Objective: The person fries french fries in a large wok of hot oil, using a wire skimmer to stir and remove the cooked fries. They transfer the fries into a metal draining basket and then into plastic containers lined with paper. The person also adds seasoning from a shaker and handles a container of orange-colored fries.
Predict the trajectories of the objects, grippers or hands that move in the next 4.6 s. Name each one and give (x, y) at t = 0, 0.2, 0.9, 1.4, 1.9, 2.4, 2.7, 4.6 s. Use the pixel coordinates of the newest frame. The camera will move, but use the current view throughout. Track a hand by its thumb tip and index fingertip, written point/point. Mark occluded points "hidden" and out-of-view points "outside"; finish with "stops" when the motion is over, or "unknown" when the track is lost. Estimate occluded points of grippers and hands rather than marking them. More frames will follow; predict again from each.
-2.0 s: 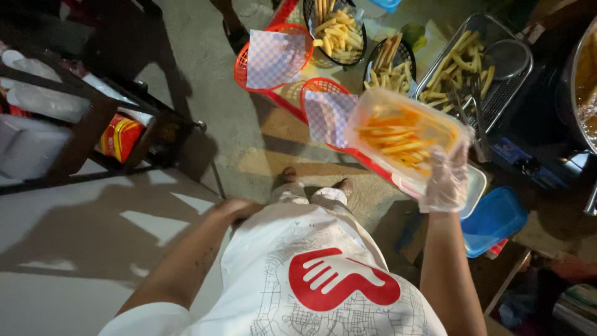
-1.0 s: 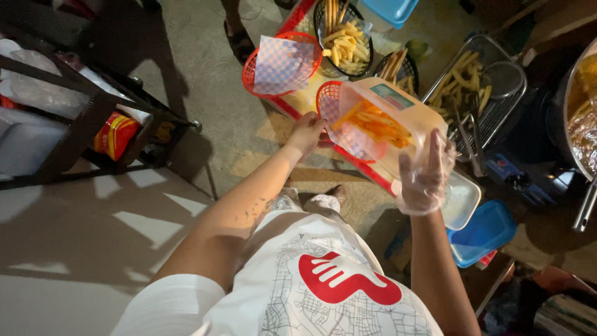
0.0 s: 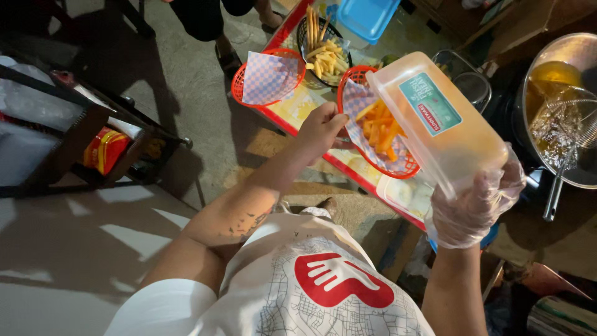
orange-stained clear plastic container: (437, 123) (447, 124) (488, 125) (492, 133) (500, 127) (469, 130) (475, 149) (410, 152)
red basket with checkered paper liner: (378, 123) (385, 122) (389, 121) (386, 123) (374, 128) (315, 134) (308, 131) (314, 130)
orange seasoned fries: (382, 127) (392, 129) (400, 125) (391, 131) (375, 136) (320, 139) (311, 135) (317, 133)
left hand: (347, 117)/(342, 122) (353, 116)/(349, 121) (355, 120)/(353, 122) (353, 120)/(352, 124) (336, 125)/(341, 126) (289, 137)/(295, 136) (289, 140)/(289, 140) (262, 151)/(265, 146)
right hand: (450, 168)/(484, 161) (477, 168)/(498, 158) (477, 191)/(555, 188) (486, 199)/(565, 203) (522, 211)/(560, 180) (493, 180)/(481, 152) (492, 195)/(484, 167) (435, 178)/(421, 162)

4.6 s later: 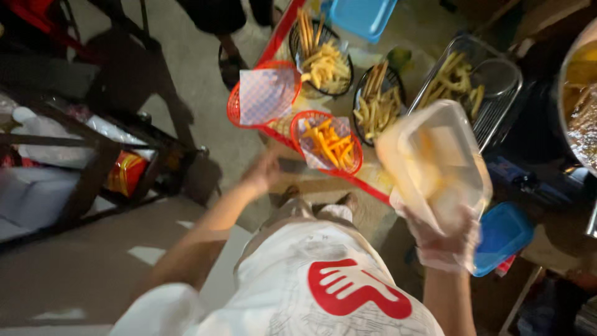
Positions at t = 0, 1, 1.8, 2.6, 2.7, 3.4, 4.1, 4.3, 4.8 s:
orange-stained clear plastic container: (437, 168) (414, 34) stops
metal tongs: (461, 129) (461, 129) (461, 126) (514, 218) (510, 228) (511, 231) (508, 223) (511, 223) (521, 250)
small round mesh strainer: (495, 78) (495, 78) (495, 78) (495, 78) (495, 78) (498, 88) (505, 86) (503, 93) (483, 101)
left hand: (276, 168)/(277, 161) (250, 206)/(247, 211) (399, 212)/(401, 203) (450, 155)/(446, 151) (451, 155)/(447, 150) (441, 139)/(437, 138) (453, 129)/(445, 121) (444, 140)/(437, 138) (414, 152)/(409, 154)
right hand: (468, 200)/(449, 177) (515, 124)/(547, 105) (472, 156)/(464, 143) (506, 246)/(498, 248) (500, 256)/(494, 251) (503, 259)/(499, 251) (503, 253)/(496, 245) (503, 251)/(494, 246) (503, 266)/(512, 261)

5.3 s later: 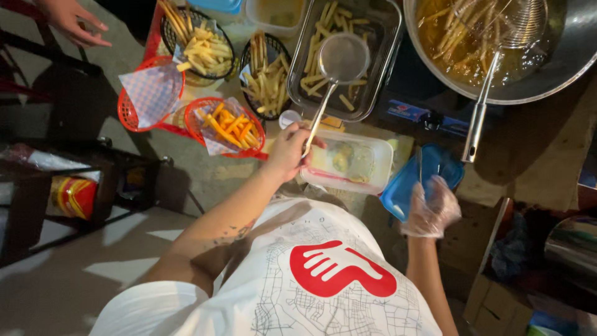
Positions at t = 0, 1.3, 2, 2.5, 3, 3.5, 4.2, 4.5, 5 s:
metal tongs: (429, 173) (379, 138) stops
small round mesh strainer: (343, 58) (363, 21) (349, 28) outside outside outside outside outside outside
rectangular metal draining basket: (343, 58) (334, 43) (322, 42) outside outside outside outside outside outside
batch of pale yellow fries: (328, 56) (328, 56) (315, 48) (280, 32) outside outside outside outside outside
left hand: (309, 131)/(313, 132) (287, 66)/(285, 62) (288, 66)/(282, 57) (247, 33)/(239, 24) outside outside outside outside outside
right hand: (421, 189)/(419, 181) (367, 96)/(369, 89) (377, 67)/(363, 65) (319, 44)/(319, 31) outside outside outside (252, 0)/(252, 3) outside

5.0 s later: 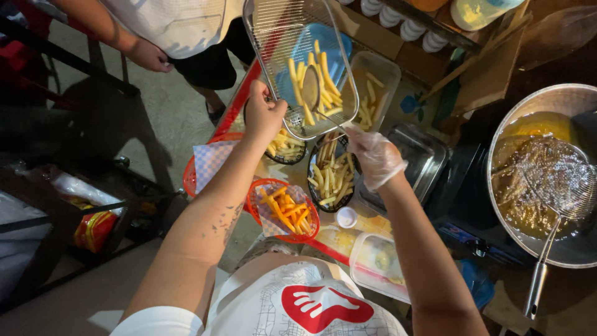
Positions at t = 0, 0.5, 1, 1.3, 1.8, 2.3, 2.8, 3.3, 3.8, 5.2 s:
small round mesh strainer: (311, 89) (344, 85) (381, 70) (401, 77) (362, 87) (408, 77) (438, 129) (365, 171) (423, 232) (410, 173)
rectangular metal draining basket: (300, 65) (294, 63) (295, 61) (291, 61) (295, 63) (295, 63) (314, 87) (387, 203) (431, 234) (423, 200)
batch of pale yellow fries: (315, 84) (317, 83) (323, 81) (320, 79) (320, 81) (319, 74) (336, 99) (375, 217) (404, 234) (383, 268)
left hand: (281, 101)/(266, 94) (280, 97)/(266, 90) (280, 96)/(267, 90) (278, 97)/(266, 89) (282, 96)/(268, 91) (279, 95)/(267, 85) (289, 112)/(281, 100) (338, 214)/(334, 204) (370, 243)/(372, 230) (378, 198)/(375, 192)
right hand: (355, 139)/(349, 131) (377, 135)/(375, 136) (403, 138)/(403, 126) (410, 147)/(410, 136) (390, 148)/(390, 132) (417, 157)/(422, 138) (455, 227)/(458, 212) (422, 265)/(422, 250) (457, 325)/(460, 313) (452, 287)/(453, 279)

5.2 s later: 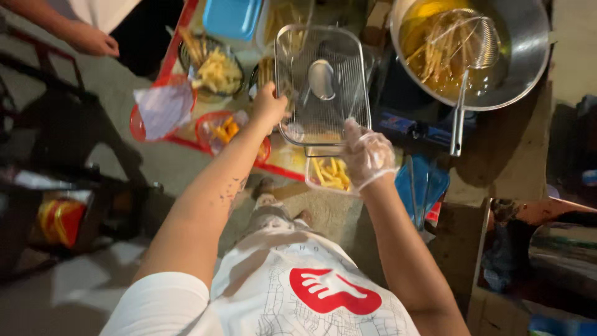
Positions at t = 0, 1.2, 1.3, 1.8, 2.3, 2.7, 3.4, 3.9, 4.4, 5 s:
small round mesh strainer: (322, 79) (338, 50) stops
large wire skimmer: (469, 42) (506, 41) (494, 40) (442, 24) (428, 41) (503, 48) (424, 45) (447, 31) (428, 26) (419, 20)
batch of golden-brown fried sticks: (445, 47) (445, 47) (445, 47) (445, 47) (445, 47) (445, 47) (401, 45) (439, 47) (412, 46) (418, 45)
left hand: (285, 98)/(282, 94) (254, 112)/(247, 117) (238, 134)/(237, 140) (253, 238)/(265, 249) (254, 227)/(250, 236) (237, 261)/(233, 274) (244, 253)/(243, 258) (240, 249)/(240, 256) (242, 242)/(245, 249) (249, 241)/(251, 246)
right hand: (346, 135)/(351, 133) (475, 129)/(479, 121) (472, 131)/(473, 124) (479, 132)/(475, 119) (466, 146)/(461, 133) (500, 142)/(495, 140) (461, 132)/(458, 134) (476, 137)/(474, 127) (461, 146)/(468, 129) (462, 123)/(454, 116)

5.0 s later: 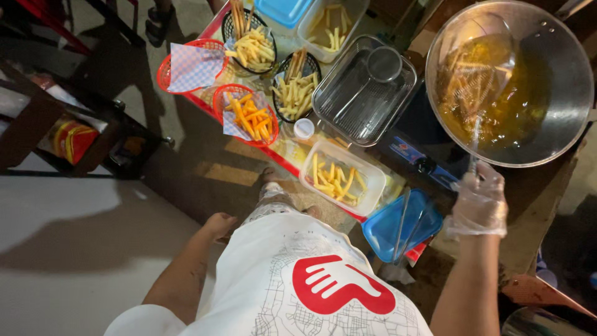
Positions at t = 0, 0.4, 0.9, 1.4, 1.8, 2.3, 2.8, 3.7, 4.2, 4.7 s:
large wire skimmer: (478, 61) (503, 67) (497, 73) (591, 105) (546, 124) (506, 86) (535, 80) (527, 81) (527, 93) (518, 85)
batch of golden-brown fried sticks: (471, 84) (477, 100) (477, 100) (477, 100) (477, 100) (483, 73) (516, 62) (518, 76) (513, 85) (518, 84)
left hand: (238, 216)/(238, 222) (233, 217)/(232, 225) (239, 212)/(236, 221) (241, 221)/(238, 228) (239, 210)/(234, 215) (221, 186)/(218, 191) (211, 174)/(210, 180) (220, 181)/(217, 188) (219, 185)/(214, 193) (221, 184)/(215, 193)
right hand: (486, 175)/(479, 165) (482, 182)/(486, 169) (495, 206)/(491, 190) (551, 211)/(544, 201) (503, 214)/(507, 208) (473, 173)/(473, 168) (483, 179)/(474, 179) (490, 181)/(483, 183) (491, 188)/(485, 184) (490, 188)/(485, 182)

